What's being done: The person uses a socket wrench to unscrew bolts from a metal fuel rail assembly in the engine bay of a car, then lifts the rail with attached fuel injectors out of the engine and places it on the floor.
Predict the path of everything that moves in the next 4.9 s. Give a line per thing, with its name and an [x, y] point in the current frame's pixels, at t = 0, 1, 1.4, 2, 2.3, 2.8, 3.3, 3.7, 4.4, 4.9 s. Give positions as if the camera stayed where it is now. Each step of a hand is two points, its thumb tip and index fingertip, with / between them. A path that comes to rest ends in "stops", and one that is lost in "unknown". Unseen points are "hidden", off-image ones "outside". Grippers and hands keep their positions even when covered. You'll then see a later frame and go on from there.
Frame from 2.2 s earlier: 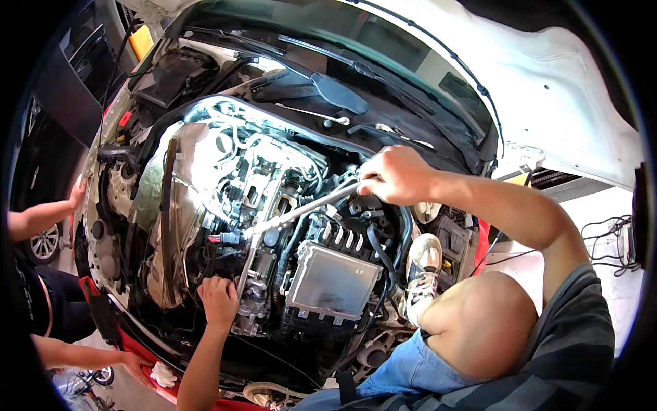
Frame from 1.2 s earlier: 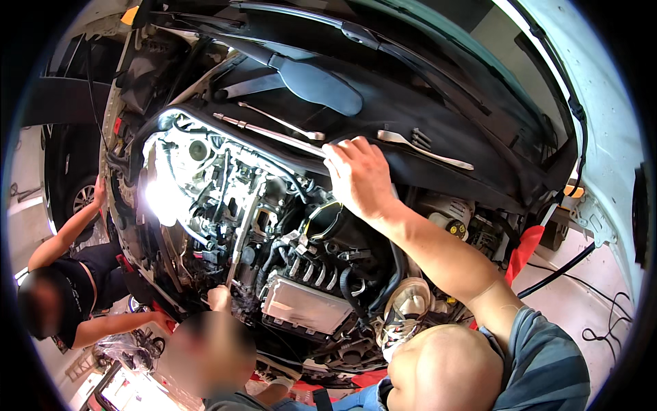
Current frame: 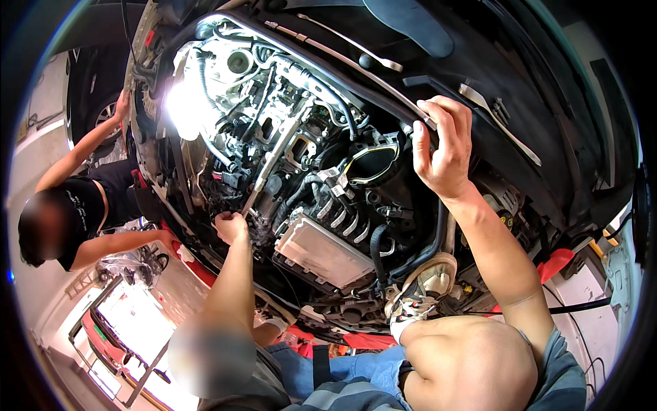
right hand: [420, 123]/[422, 103] [277, 138]/[275, 135] [280, 136]/[275, 126] [339, 142]/[335, 136] [342, 143]/[336, 138] stops

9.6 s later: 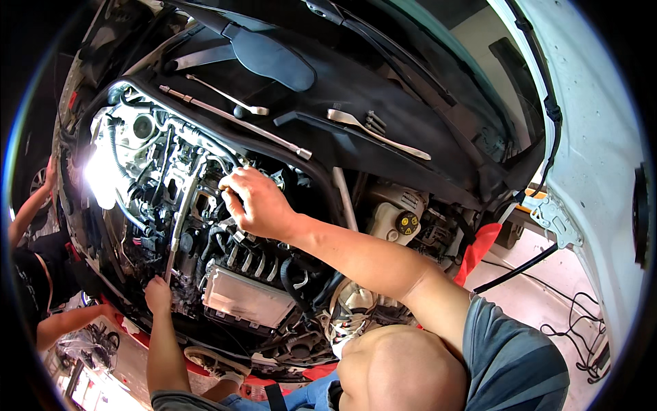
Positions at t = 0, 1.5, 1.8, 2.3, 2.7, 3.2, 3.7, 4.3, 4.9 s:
metal fuel rail with injectors: [182, 213] [182, 213] [182, 213] [182, 213] [182, 213] [197, 224] [195, 224] [201, 223] [207, 214]
left hand: [158, 275]/[157, 282] [148, 277]/[153, 285] [337, 162]/[330, 156] [211, 246]/[201, 239] [186, 287]/[172, 281] [188, 283]/[181, 278] [175, 270]/[182, 275] [170, 272]/[187, 272] [185, 258]/[201, 261]
right hand: [230, 195]/[227, 189] [228, 196]/[226, 190] [233, 195]/[232, 185] [231, 192]/[225, 186] [186, 270]/[177, 264] [185, 264]/[196, 254] [186, 261]/[194, 257] [182, 198]/[183, 187] [202, 163]/[183, 156]

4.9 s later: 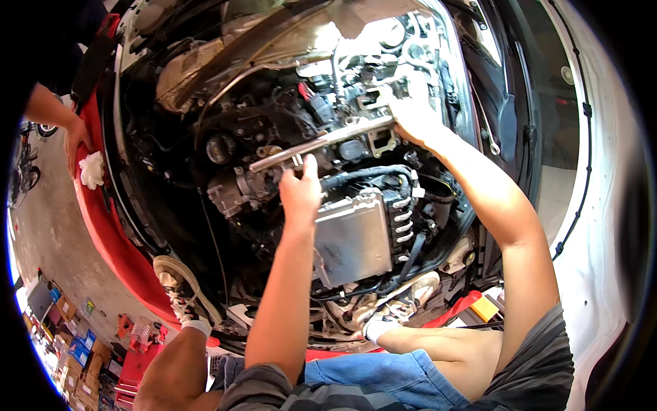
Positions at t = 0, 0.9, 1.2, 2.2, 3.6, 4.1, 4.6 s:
left hand: [308, 158]/[309, 175] [295, 144]/[301, 164] [295, 144]/[302, 164] [303, 145]/[304, 163] [305, 152]/[311, 173] [279, 143]/[312, 172] [285, 142]/[308, 168]
right hand: [395, 110]/[387, 88] [408, 117]/[408, 112] [416, 113]/[414, 109] [413, 119]/[415, 116] [393, 128]/[385, 110] [382, 129]/[377, 134] [402, 99]/[399, 112]

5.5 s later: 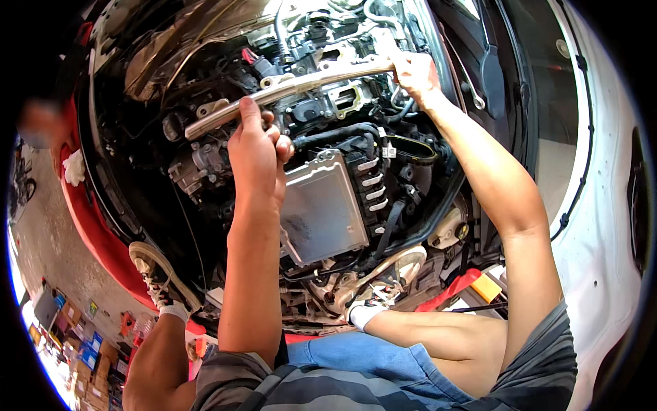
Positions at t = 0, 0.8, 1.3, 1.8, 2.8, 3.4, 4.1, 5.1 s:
metal fuel rail with injectors: [293, 86] [316, 68] [392, 133] [432, 161] [419, 169] [138, 192] [111, 206] [95, 197]
black fuel injector: hidden hidden [416, 55] [377, 12] [437, 9] [55, 130] [68, 154] [74, 141]
left hand: [243, 100]/[270, 119] [236, 90]/[268, 109] [366, 179]/[373, 181] [396, 240]/[406, 211] [412, 250]/[411, 233] [150, 208]/[178, 208] [121, 214]/[119, 219] [96, 198]/[78, 199]
right hand: [390, 60]/[392, 67] [439, 38]/[442, 60] [470, 39]/[456, 49] [449, 37]/[433, 33] [433, 75]/[371, 91] [76, 128]/[98, 160] [122, 198]/[129, 180] [152, 222]/[160, 201]

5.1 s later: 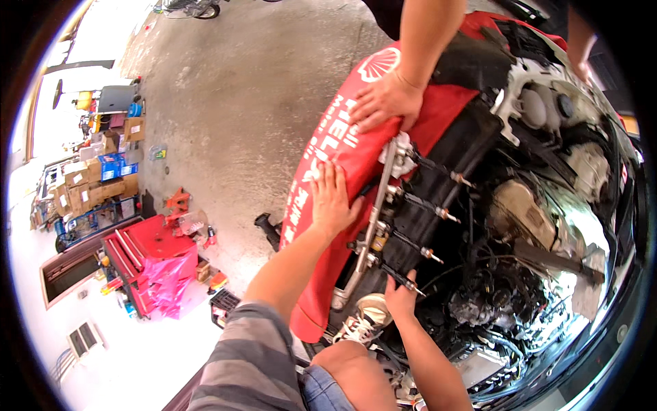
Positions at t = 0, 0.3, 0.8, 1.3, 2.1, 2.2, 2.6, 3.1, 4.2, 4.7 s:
metal fuel rail with injectors: [376, 216] [376, 216] [376, 216] [376, 216] [376, 216] [376, 216] [372, 207] [329, 238] [220, 191] [237, 190]
black fuel injector: [436, 167] [436, 167] [436, 167] [436, 167] [436, 167] [436, 167] [441, 166] [413, 219] [235, 251] [251, 244]
left hand: [360, 197]/[335, 166] [355, 204]/[336, 175] [349, 200]/[339, 166] [342, 209]/[341, 176] [414, 129]/[425, 117] [423, 149]/[427, 138] [426, 161]/[415, 152] [399, 208]/[386, 199] [244, 252]/[240, 246] [255, 247]/[256, 241]
right hand: [390, 277]/[409, 270] [391, 279]/[414, 278] [401, 276]/[413, 276] [390, 287]/[414, 286] [323, 257]/[332, 268] [327, 249]/[337, 261] [365, 248]/[363, 241] [312, 287]/[302, 280] [205, 197]/[204, 193] [222, 193]/[223, 189]

